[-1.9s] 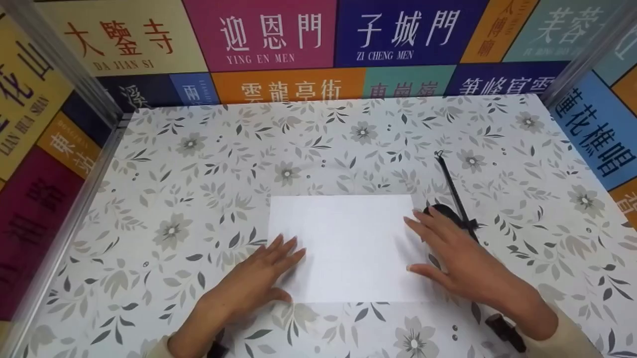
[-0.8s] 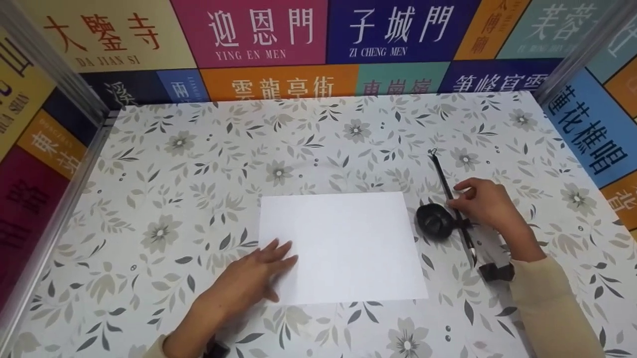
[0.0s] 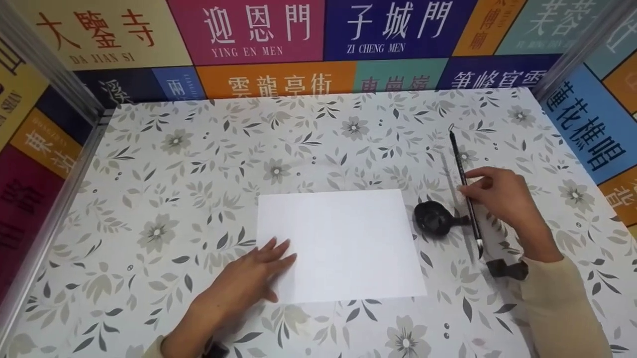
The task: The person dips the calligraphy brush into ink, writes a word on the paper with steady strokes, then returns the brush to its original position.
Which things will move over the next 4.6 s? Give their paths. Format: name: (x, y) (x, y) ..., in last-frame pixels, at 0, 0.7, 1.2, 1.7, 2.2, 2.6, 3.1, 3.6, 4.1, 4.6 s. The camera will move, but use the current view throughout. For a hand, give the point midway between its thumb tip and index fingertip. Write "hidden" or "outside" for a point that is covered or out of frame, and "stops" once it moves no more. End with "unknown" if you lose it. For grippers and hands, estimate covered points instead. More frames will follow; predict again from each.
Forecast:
black calligraphy brush: (466, 191) (500, 157) (474, 168) (471, 155) (350, 138) (309, 141) (297, 153) (294, 158) (290, 161) (285, 166)
right hand: (467, 178) (492, 166) (467, 176) (459, 162) (347, 145) (308, 147) (295, 157) (293, 161) (289, 165) (284, 173)

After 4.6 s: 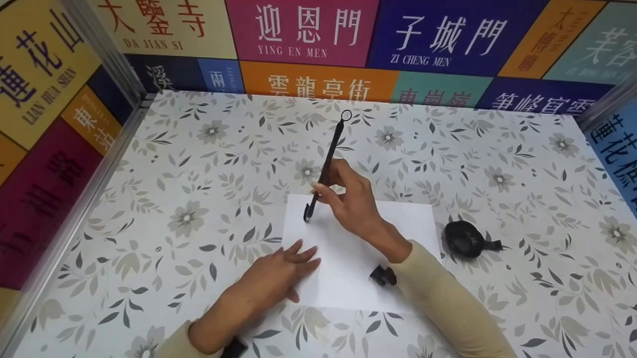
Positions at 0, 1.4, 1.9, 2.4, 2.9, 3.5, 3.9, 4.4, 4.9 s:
black calligraphy brush: (326, 168) (334, 166) (333, 165) (331, 170) (335, 167) (341, 163) (350, 160) (366, 164) (362, 166)
right hand: (322, 175) (330, 168) (330, 171) (330, 174) (334, 169) (338, 164) (347, 160) (361, 168) (357, 169)

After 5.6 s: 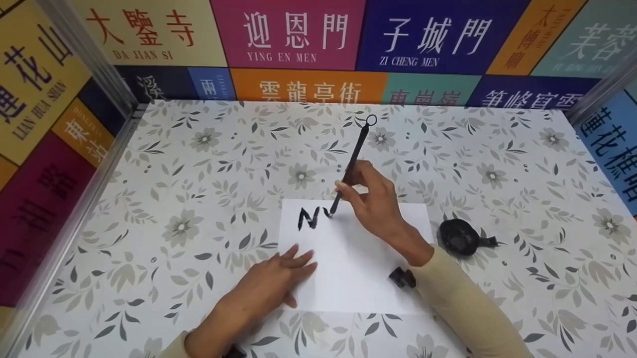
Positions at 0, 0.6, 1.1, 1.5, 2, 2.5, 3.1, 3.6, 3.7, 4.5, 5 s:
black calligraphy brush: (349, 171) (347, 173) (346, 175) (349, 171) (355, 167) (358, 166) (384, 164) (381, 166) (379, 167) (372, 170) (369, 174)
right hand: (346, 174) (343, 177) (344, 179) (347, 175) (353, 170) (355, 167) (378, 169) (376, 168) (376, 169) (369, 174) (366, 178)

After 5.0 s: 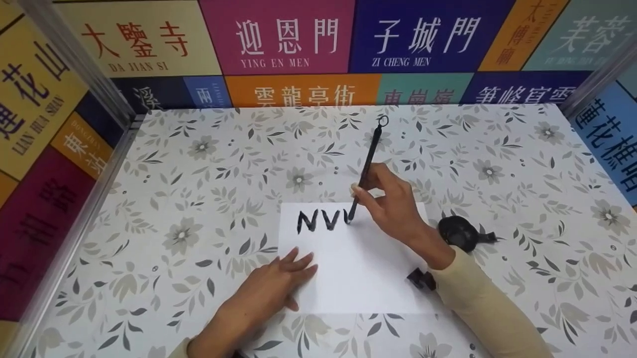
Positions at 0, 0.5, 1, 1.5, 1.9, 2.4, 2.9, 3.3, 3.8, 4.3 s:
black calligraphy brush: (364, 175) (360, 179) (376, 168) (375, 169) (371, 171) (369, 173) (369, 175) (383, 162) (381, 164) (379, 166)
right hand: (362, 179) (359, 184) (372, 172) (372, 171) (369, 174) (367, 177) (368, 178) (379, 168) stops

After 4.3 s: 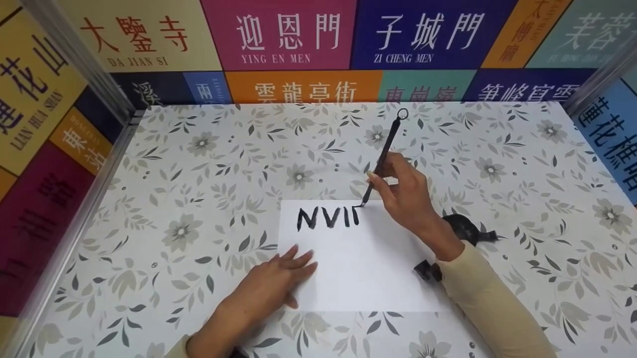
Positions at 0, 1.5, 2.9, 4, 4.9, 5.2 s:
black calligraphy brush: (380, 163) (366, 175) (411, 170) (401, 173) (399, 175) (397, 177)
right hand: (378, 165) (366, 177) (402, 176) (397, 177) (394, 181) (393, 183)

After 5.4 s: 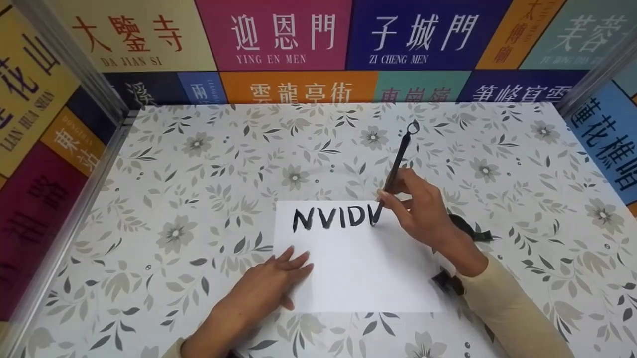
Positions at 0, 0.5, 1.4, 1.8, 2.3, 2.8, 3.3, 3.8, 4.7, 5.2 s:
black calligraphy brush: (391, 180) (394, 179) (414, 164) (410, 167) (404, 172) (398, 177) (397, 180) (415, 166) (411, 168) (410, 171)
right hand: (388, 185) (391, 185) (409, 169) (405, 172) (402, 175) (397, 184) (396, 185) (411, 170) (410, 172) (408, 177)

